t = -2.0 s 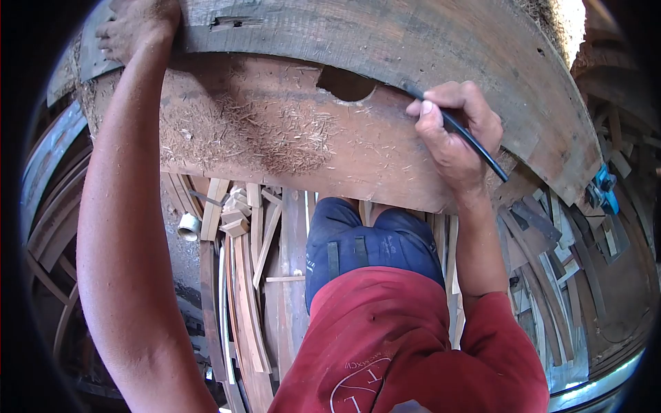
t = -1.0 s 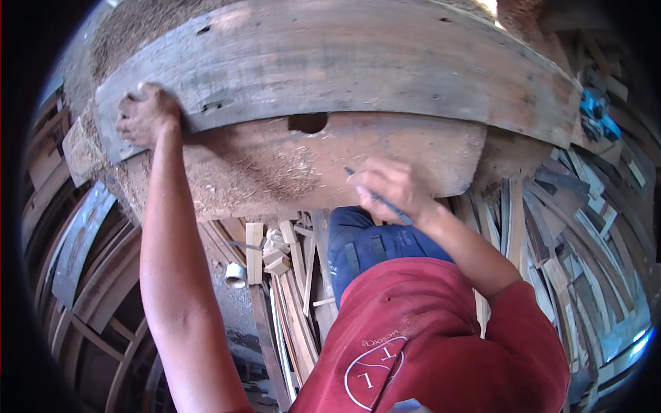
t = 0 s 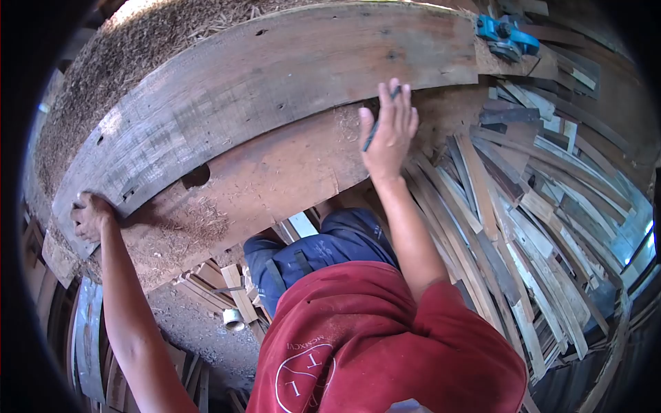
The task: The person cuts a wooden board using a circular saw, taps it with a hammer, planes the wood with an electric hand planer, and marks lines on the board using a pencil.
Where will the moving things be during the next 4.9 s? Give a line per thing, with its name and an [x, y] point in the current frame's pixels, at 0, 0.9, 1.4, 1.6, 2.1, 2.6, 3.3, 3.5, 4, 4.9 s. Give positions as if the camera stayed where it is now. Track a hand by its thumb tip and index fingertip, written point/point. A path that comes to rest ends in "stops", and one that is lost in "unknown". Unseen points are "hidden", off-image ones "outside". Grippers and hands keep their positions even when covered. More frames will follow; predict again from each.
dark pencil: [379, 120] [426, 135] [436, 104] [435, 107] [439, 104] [437, 113] [360, 125] [415, 107] [435, 101] [175, 189]
right hand: [361, 110]/[381, 84] [415, 119]/[421, 107] [409, 93]/[414, 92] [408, 97]/[413, 94] [412, 92]/[417, 91] [413, 101]/[415, 99] [352, 107]/[348, 92] [408, 94]/[411, 80] [426, 86]/[425, 72] [176, 186]/[152, 187]

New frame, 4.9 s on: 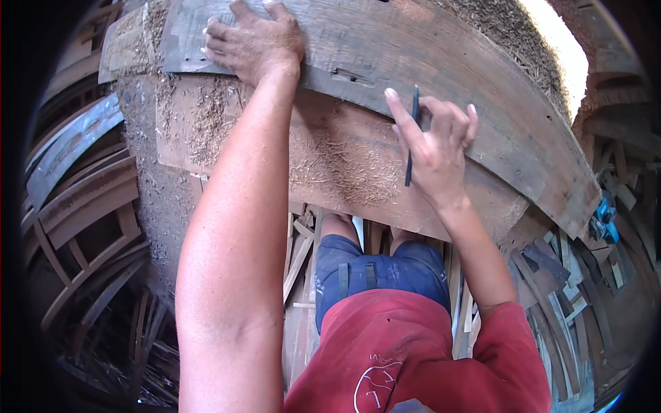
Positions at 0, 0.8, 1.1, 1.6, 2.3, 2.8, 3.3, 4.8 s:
dark pencil: [412, 135] [417, 127] [425, 131] [424, 137] [415, 134] [429, 122] [427, 124] [456, 74]
right hand: [409, 132]/[391, 105] [383, 115]/[387, 111] [394, 111]/[399, 107] [396, 116]/[399, 112] [386, 116]/[389, 114] [396, 107]/[398, 106] [396, 112]/[399, 110] [442, 58]/[452, 45]

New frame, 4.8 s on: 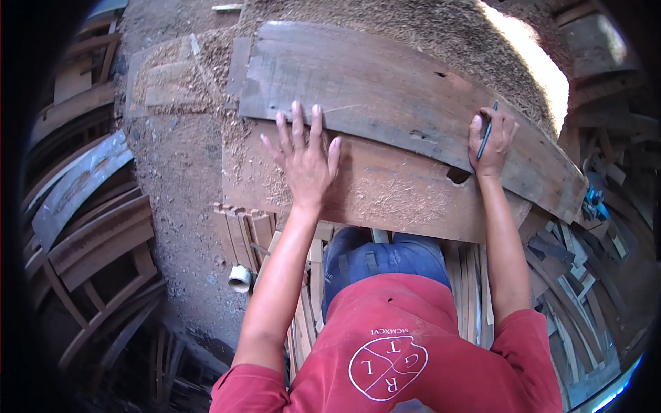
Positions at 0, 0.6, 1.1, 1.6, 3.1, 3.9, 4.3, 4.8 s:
long weathered wooden board: [470, 126] [470, 126] [470, 126] [493, 138] [465, 213] [515, 216] [501, 188] [492, 178]
left hand: [334, 136]/[316, 106] [331, 141]/[322, 109] [341, 148]/[326, 111] [337, 172]/[321, 144] [437, 239]/[432, 226] [449, 258]/[449, 237] [438, 250]/[446, 229] [404, 235]/[405, 223]
right hand: [478, 119]/[484, 110] [480, 118]/[489, 106] [482, 120]/[495, 104] [510, 118]/[510, 107] [560, 236]/[568, 233] [612, 252]/[605, 245] [621, 248]/[614, 246] [623, 247]/[615, 243]

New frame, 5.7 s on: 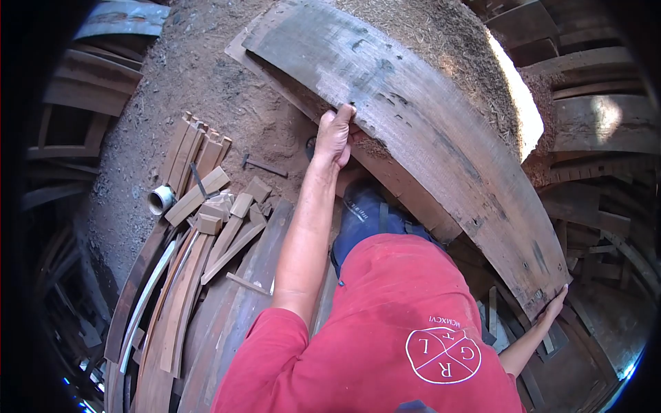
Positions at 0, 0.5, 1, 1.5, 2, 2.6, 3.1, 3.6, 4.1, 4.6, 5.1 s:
dark pencil: hidden hidden hidden hidden [433, 150] [369, 124] [368, 129] [368, 130] [369, 129] [366, 133] [383, 128]
long weathered wooden board: [439, 148] [432, 151] [426, 155] [395, 152] [373, 126] [367, 113] [366, 111] [365, 112] [365, 111] [364, 112] [371, 116]
left hand: [352, 101]/[358, 109] [350, 104]/[355, 109] [352, 102]/[356, 109] [333, 119]/[335, 120] [322, 112]/[333, 115] [325, 113]/[335, 116] [326, 117]/[334, 116] [326, 117]/[334, 118] [327, 118]/[333, 117] [326, 117]/[332, 116] [339, 119]/[333, 118]
right hand: [566, 283]/[556, 286] [554, 276]/[543, 278] [544, 273]/[535, 277] [505, 265]/[499, 271] [423, 145]/[423, 137] [352, 122]/[354, 122] [351, 128]/[355, 126] [351, 129]/[354, 127] [351, 129]/[354, 127] [352, 130]/[354, 128] [373, 122]/[373, 117]

